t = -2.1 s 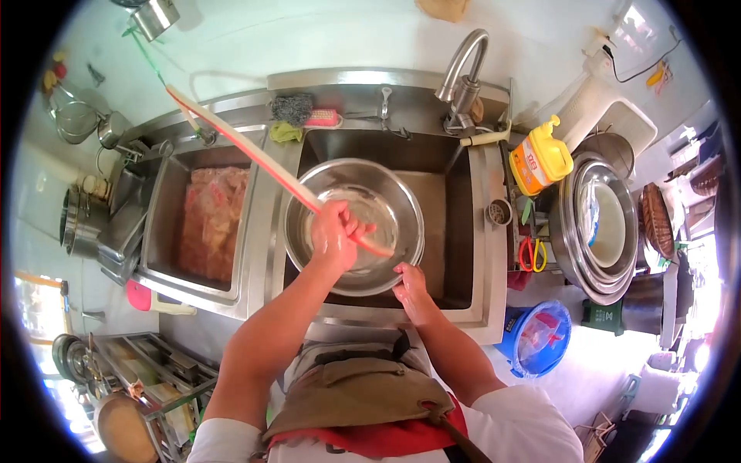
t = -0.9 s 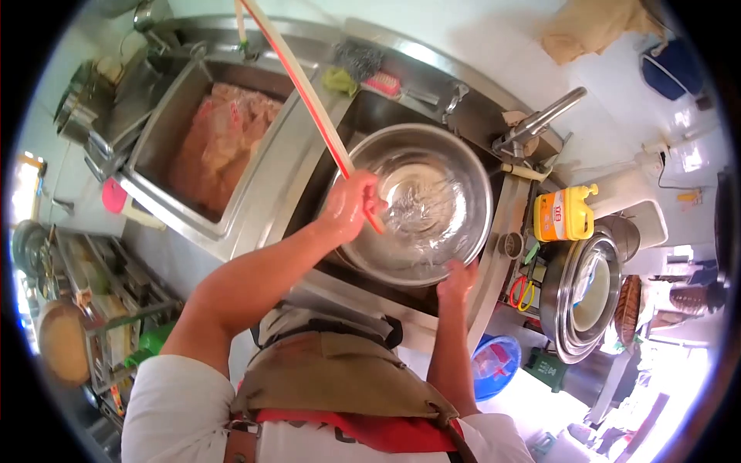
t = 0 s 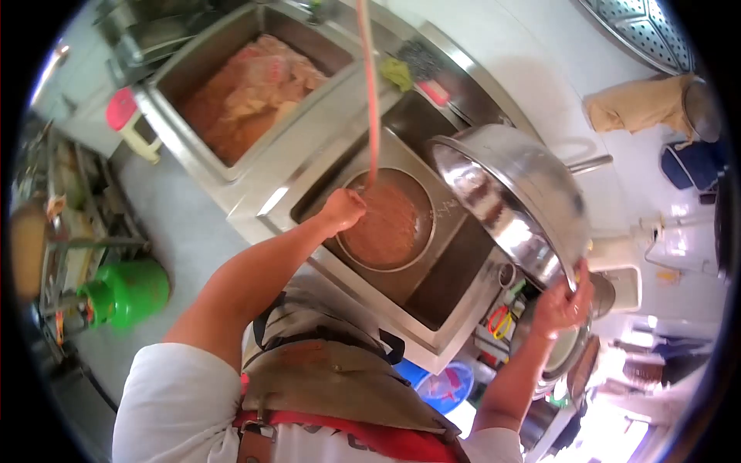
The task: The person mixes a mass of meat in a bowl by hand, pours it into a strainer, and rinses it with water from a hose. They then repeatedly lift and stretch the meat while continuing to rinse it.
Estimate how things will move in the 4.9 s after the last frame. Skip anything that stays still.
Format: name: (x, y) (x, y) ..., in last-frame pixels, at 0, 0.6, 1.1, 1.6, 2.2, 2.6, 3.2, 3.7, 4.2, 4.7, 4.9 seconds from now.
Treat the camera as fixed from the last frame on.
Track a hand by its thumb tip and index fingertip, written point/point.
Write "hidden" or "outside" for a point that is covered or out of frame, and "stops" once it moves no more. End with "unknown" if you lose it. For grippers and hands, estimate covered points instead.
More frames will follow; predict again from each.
stainless steel basin: (512, 204) (480, 191) (134, 293) (77, 388) hidden hidden hidden hidden hidden hidden hidden
beige hose with red stripe: (369, 64) (395, 19) stops
left hand: (364, 209)/(360, 208) (225, 357)/(226, 358) (206, 417)/(207, 416) (167, 445)/(168, 444) (135, 425)/(136, 425) (124, 428)/(125, 429) (81, 401)/(82, 401) (89, 401)/(91, 404) (83, 394)/(85, 394) (88, 400)/(88, 401) (78, 395)/(79, 395)
right hand: (571, 274)/(584, 259) (554, 238)/(576, 228) (195, 361)/(190, 340) (69, 365)/(68, 363) unknown

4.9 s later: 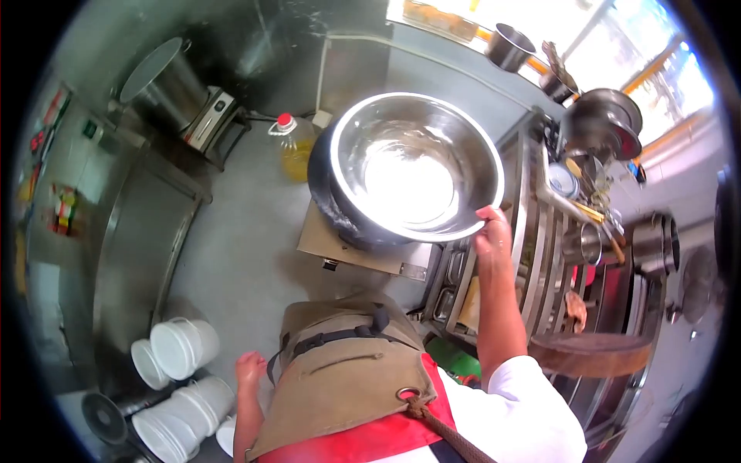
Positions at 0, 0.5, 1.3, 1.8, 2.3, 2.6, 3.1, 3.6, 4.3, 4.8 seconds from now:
stainless steel basin: (417, 167) (438, 326) outside outside outside outside outside outside stops
left hand: (257, 357)/(258, 356) (248, 334)/(246, 339) (410, 404)/(408, 404) (486, 405)/(487, 401) (548, 420)/(547, 420) (574, 461)/(572, 461) (585, 447)/(583, 447) (568, 448)/(567, 447) (569, 441)/(570, 439) (578, 452)/(577, 452)
right hand: (479, 212)/(483, 205) (468, 400)/(483, 385) outside outside outside outside outside outside outside outside

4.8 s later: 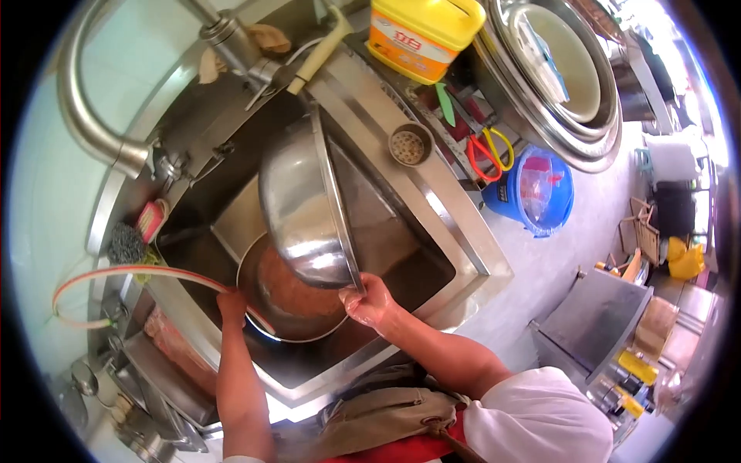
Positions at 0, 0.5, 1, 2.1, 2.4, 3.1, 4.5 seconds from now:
stainless steel basin: (308, 203) (347, 222) (337, 264) (210, 439) (194, 429) (180, 388) (198, 437)
beige hose with red stripe: (122, 270) (111, 271) (114, 273) (72, 317) stops
left hand: (241, 291)/(244, 292) (246, 290)/(244, 293) (255, 267)/(251, 265) (244, 462)/(243, 458) (222, 452)/(222, 448) (205, 417)/(206, 414) (226, 455)/(227, 451)
right hand: (353, 280)/(357, 284) (363, 304)/(348, 302) (401, 314)/(390, 316) (249, 399)/(251, 397) (303, 367)/(306, 367) (357, 346)/(359, 350) (342, 319)/(346, 318)

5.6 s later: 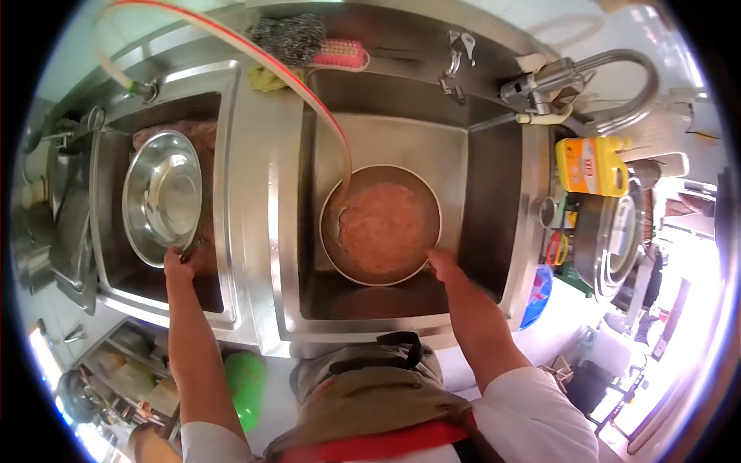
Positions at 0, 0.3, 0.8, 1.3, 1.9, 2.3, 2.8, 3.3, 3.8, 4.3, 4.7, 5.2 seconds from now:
beige hose with red stripe: (237, 41) (237, 41) (251, 41) (90, 222) (113, 200) (113, 214) (162, 167) (134, 256) (137, 248) (150, 257) (145, 256) (196, 266)
round metal strainer: (380, 225) (375, 224) (385, 218) (376, 174) (385, 159) (382, 159) (379, 156) (382, 158) (382, 158) (382, 157) (381, 158) (374, 161)
mass of pink meat strips: (381, 228) (384, 221) (395, 224) (375, 193) (384, 171) (387, 169) (386, 169) (382, 169) (372, 171) (386, 172) (382, 171) (356, 174)
left hand: (175, 245)/(178, 242) (300, 167)/(281, 154) (365, 87)/(365, 109) (192, 237)/(207, 253) (266, 221)/(275, 228) (285, 256)/(291, 259) (357, 219)/(355, 223) (281, 260)/(297, 254) (277, 265)/(296, 264) (384, 232)/(383, 228) (351, 215)/(373, 206) (367, 232)/(368, 226)
right hand: (425, 253)/(426, 253) (423, 240)/(418, 233) (440, 250)/(435, 238) (418, 253)/(415, 241) (417, 228)/(418, 215) (413, 228)/(414, 222) (411, 226)/(408, 220) (414, 227)/(414, 220) (415, 227)/(415, 218) (414, 230)/(411, 218) (415, 227)/(413, 222) (393, 200)/(382, 190)

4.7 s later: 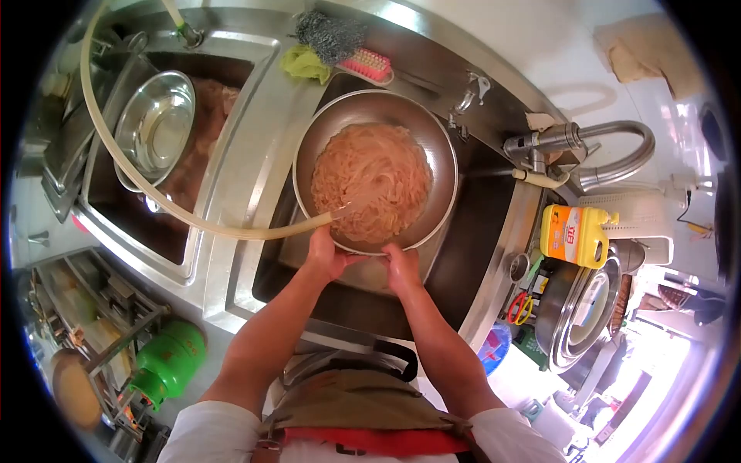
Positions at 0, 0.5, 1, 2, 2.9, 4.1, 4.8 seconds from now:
beige hose with red stripe: (133, 175) (178, 209) (219, 219) (219, 214) (225, 223) (230, 215) (226, 216)
round metal strainer: (375, 172) (363, 172) (357, 176) stops
mass of pink meat strips: (370, 182) (358, 176) (357, 179) (376, 170) (353, 165) (393, 183) (396, 206)
left hand: (330, 213)/(352, 213) (340, 234)/(342, 229) (341, 228)/(346, 226) (336, 224)/(346, 221) (332, 220)/(343, 222) (335, 227)/(343, 221) (338, 222)/(346, 221)
right hand: (386, 246)/(386, 242) (373, 214)/(366, 202) (368, 183)/(365, 180) (493, 121)/(477, 88) (355, 171)/(351, 153) (529, 165)/(513, 114) (542, 181)/(542, 176)

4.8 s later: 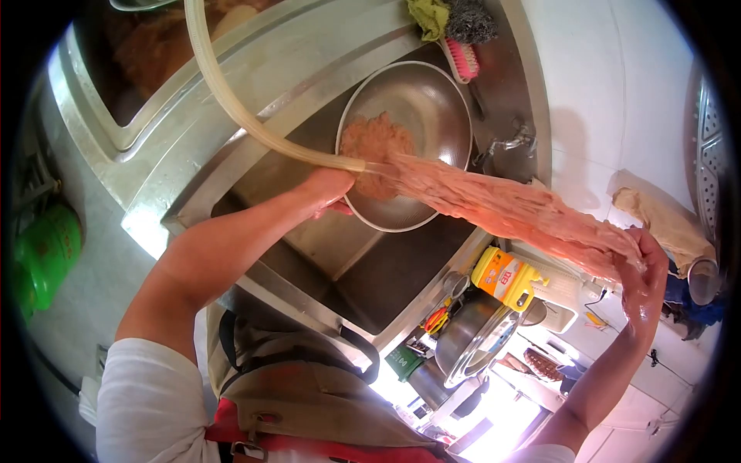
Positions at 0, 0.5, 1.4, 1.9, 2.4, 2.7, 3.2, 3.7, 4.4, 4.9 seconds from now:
beige hose with red stripe: (222, 93) (219, 90) (239, 107) (229, 110) (222, 110) (212, 106) (213, 108) (221, 113) (216, 110) (193, 92)
mass of pink meat strips: (486, 201) (501, 196) (380, 153) (396, 128) (397, 140) (395, 129) (395, 138) (391, 136) (385, 141) (395, 138)
right hand: (621, 250)/(622, 247) (677, 255)/(680, 234) (451, 165)/(447, 155) (383, 144)/(397, 130) (361, 164)/(373, 146) (378, 142)/(391, 132) (359, 156)/(372, 141) (362, 143)/(375, 128) (348, 145)/(354, 131) (412, 166)/(417, 155)

